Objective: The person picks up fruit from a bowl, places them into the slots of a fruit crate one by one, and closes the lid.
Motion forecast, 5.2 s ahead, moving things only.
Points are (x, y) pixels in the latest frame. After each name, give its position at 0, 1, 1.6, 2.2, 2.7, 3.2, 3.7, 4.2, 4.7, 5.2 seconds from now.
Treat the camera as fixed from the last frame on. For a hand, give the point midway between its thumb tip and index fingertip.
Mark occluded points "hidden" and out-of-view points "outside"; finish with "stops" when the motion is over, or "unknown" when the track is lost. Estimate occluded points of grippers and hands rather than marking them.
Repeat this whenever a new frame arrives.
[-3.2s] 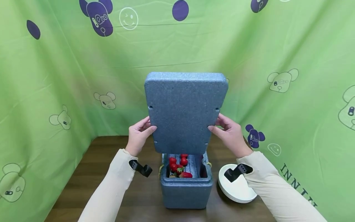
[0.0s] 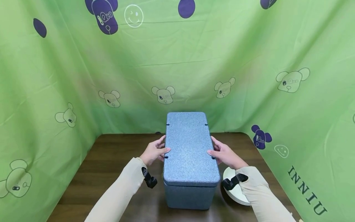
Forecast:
left hand: (177, 142) (186, 150) (195, 165) (195, 167) (194, 169) (194, 170) (192, 159) (190, 146) stops
right hand: (218, 143) (214, 149) (202, 166) (201, 167) (201, 169) (201, 169) (207, 155) (205, 149) stops

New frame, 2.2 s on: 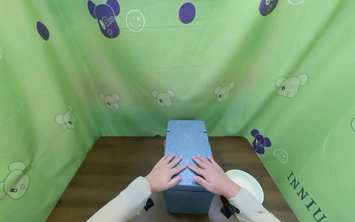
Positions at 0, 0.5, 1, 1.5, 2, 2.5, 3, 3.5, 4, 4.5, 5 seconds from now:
left hand: (193, 170) (193, 172) (193, 173) (191, 162) (189, 149) (189, 150) (189, 151) (189, 151) (189, 148) stops
right hand: (200, 170) (199, 172) (200, 172) (206, 158) (204, 152) (202, 152) (203, 153) (203, 155) (204, 151) (204, 146) (203, 146)

